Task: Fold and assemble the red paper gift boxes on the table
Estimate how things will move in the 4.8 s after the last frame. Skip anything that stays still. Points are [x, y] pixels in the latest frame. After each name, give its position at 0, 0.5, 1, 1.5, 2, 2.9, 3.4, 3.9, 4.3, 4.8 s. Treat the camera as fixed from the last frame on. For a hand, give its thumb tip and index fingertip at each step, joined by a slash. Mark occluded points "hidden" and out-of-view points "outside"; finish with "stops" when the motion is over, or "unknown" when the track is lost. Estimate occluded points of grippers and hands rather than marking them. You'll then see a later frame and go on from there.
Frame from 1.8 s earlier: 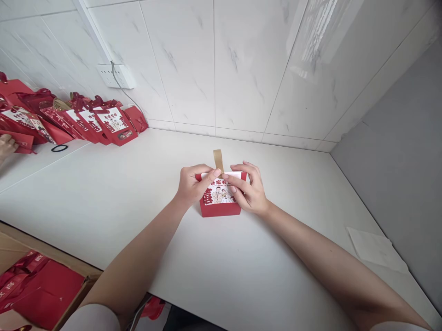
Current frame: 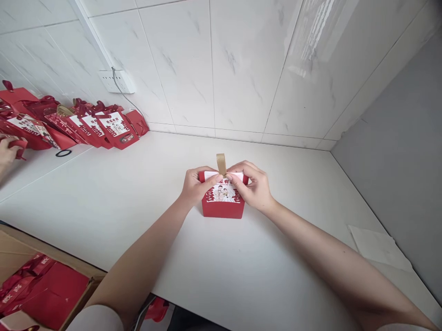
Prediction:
red gift box with white label and gold strap: [223, 194] [223, 174] [226, 168] [213, 160] [215, 166] [223, 179] [229, 187] [231, 188] [220, 194] [228, 197]
left hand: [222, 177]/[218, 181] [215, 170]/[219, 167] [217, 173]/[214, 156] [196, 161]/[219, 160] [199, 166]/[218, 167] [210, 174]/[221, 177] [213, 179]/[221, 182] [217, 179]/[225, 183] [194, 163]/[216, 157] [223, 177]/[222, 167]
right hand: [229, 176]/[230, 176] [229, 180]/[229, 170] [233, 177]/[231, 174] [239, 171]/[235, 161] [234, 177]/[227, 189] [232, 181]/[223, 173] [230, 186]/[223, 172] unknown

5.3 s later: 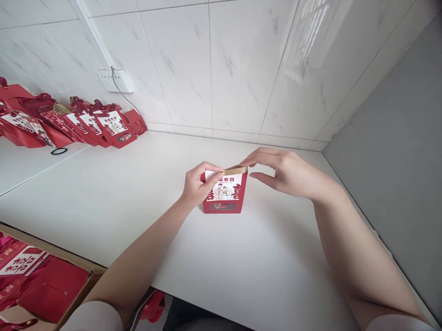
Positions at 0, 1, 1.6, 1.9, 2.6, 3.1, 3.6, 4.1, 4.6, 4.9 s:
right hand: [254, 174]/[240, 170] [248, 179]/[242, 171] [242, 177]/[240, 180] [243, 179]/[240, 180] [248, 181]/[237, 176] [245, 180]/[238, 180] [240, 180]/[233, 177] [240, 180]/[230, 180] [242, 180]/[231, 178] [243, 181]/[230, 179]

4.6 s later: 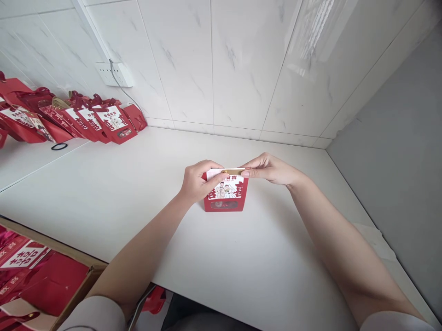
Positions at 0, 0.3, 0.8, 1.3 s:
left hand: [228, 176]/[223, 174] [227, 176]/[220, 176] [227, 176]/[221, 173] [228, 179]/[214, 150]

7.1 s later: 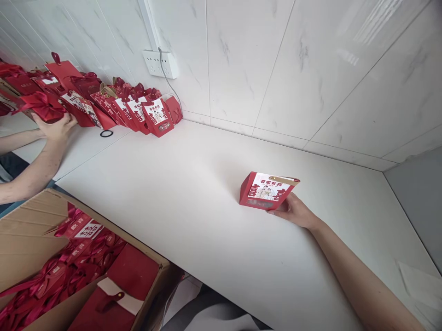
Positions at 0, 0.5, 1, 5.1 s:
red gift box with white label and gold strap: [267, 191] [247, 188] [211, 264] hidden
right hand: [270, 212]/[268, 196] [271, 203]/[268, 183] [214, 310]/[195, 222] [294, 198]/[291, 178]

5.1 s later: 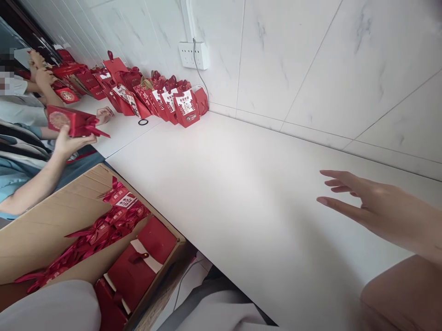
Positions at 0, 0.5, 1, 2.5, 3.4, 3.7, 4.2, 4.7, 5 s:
right hand: [321, 197]/[321, 176] [329, 195]/[326, 175] [268, 200]/[265, 183] [253, 211]/[246, 195] [248, 225]/[242, 203] [256, 268]/[240, 236] [266, 257]/[250, 238] stops

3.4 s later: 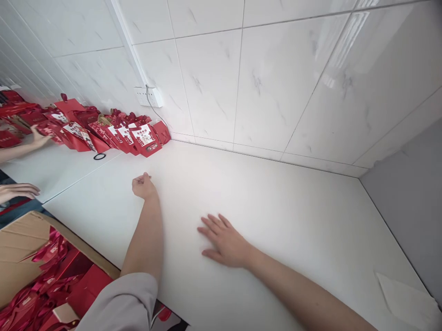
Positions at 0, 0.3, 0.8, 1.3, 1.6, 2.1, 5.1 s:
red floral gift box with gold characters: hidden hidden hidden [93, 195] [94, 191] [228, 199] [257, 197]
left hand: [145, 173]/[144, 175] [153, 165]/[132, 169] [130, 169]/[104, 188] [114, 179]/[71, 195] [99, 193]/[83, 198] [214, 189]/[217, 185] unknown
right hand: [204, 254]/[200, 230] [208, 304]/[195, 269] [219, 287]/[206, 268] [222, 289]/[207, 271] [222, 290]/[207, 271] [251, 225]/[273, 201] [260, 208]/[266, 199]

